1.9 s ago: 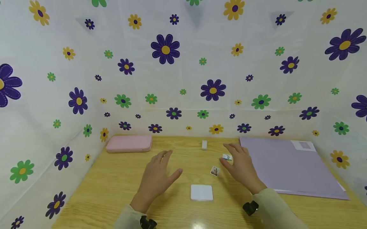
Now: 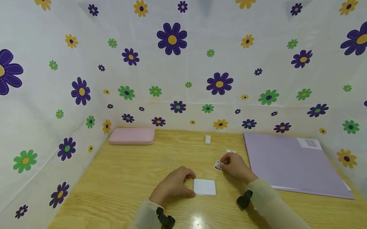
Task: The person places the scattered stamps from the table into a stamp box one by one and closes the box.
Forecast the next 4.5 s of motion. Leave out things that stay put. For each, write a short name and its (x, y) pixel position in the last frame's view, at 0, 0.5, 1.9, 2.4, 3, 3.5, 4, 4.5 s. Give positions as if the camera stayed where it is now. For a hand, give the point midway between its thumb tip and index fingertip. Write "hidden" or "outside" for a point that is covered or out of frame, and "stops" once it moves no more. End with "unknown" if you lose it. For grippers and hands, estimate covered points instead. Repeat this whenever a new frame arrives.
stamp with brown picture: (218, 165) (219, 165) (202, 174) (199, 181) (198, 184) stops
right hand: (221, 163) (222, 160) (205, 168) (200, 174) (199, 178) stops

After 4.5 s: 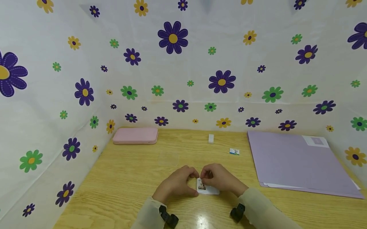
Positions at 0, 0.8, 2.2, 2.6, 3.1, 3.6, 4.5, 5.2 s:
right hand: (202, 178) (206, 171) (232, 143) (233, 145) (235, 146) (234, 148) stops

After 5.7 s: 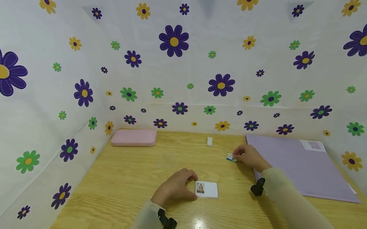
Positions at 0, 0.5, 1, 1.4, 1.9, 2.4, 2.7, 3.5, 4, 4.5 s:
white stamp with blue-green stripe: (231, 158) (230, 159) (224, 162) (220, 165) (214, 174) (211, 182) (211, 188) stops
right hand: (233, 155) (231, 155) (226, 158) (222, 162) (216, 170) (213, 177) (212, 182) stops

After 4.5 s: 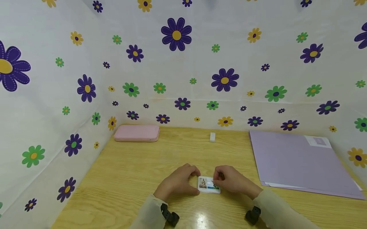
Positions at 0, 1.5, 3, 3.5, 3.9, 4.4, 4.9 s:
left hand: (200, 182) (201, 182) (195, 170) (187, 162) (177, 160) (171, 154) (165, 152)
right hand: (214, 179) (213, 178) (204, 162) (195, 157) (188, 155) (182, 153) (178, 153)

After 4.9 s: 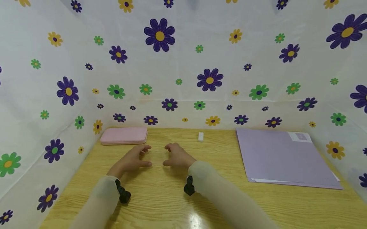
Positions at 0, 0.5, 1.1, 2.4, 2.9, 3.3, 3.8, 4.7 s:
clear plastic box lid: (158, 158) (158, 158) (155, 159) (172, 166) (188, 170) (197, 171) (198, 181) (198, 183)
left hand: (154, 154) (154, 157) (153, 158) (167, 163) (181, 167) (189, 169) (191, 178) (191, 183)
right hand: (166, 154) (165, 156) (164, 158) (181, 163) (196, 167) (204, 170) (205, 179) (204, 183)

